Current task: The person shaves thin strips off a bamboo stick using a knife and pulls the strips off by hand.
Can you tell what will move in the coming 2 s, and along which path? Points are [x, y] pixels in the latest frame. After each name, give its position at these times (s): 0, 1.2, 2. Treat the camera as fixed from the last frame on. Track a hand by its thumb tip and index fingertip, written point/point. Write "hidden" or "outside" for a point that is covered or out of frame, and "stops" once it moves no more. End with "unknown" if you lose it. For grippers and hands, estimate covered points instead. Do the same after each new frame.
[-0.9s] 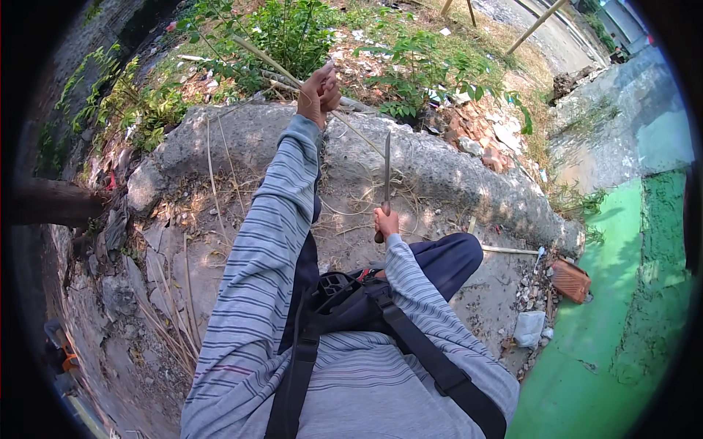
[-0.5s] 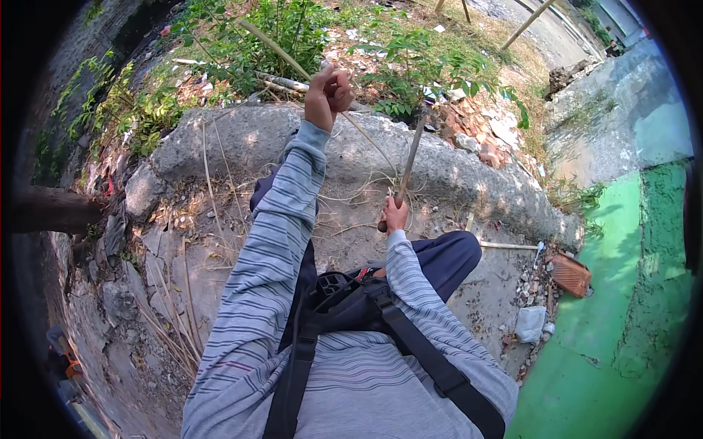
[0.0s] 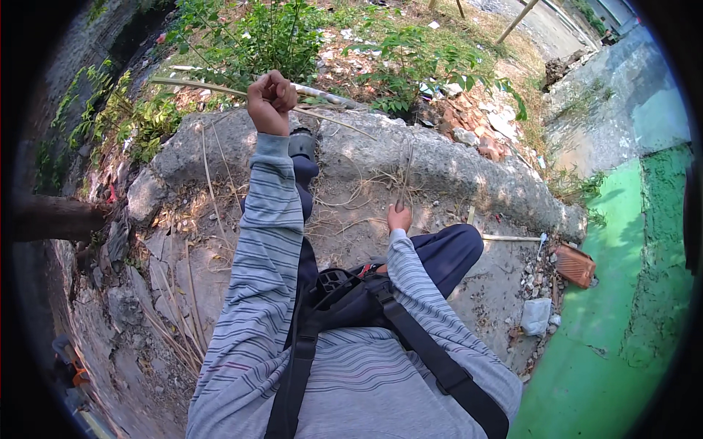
thin bamboo stick: [261, 99] [204, 146] [206, 143]
long knife with brown handle: [405, 181] [335, 235] [356, 233]
left hand: [260, 75]/[275, 92] [198, 119]/[217, 133] [198, 117]/[220, 126]
right hand: [390, 203]/[396, 207] [342, 258]/[351, 251] [352, 251]/[358, 255]

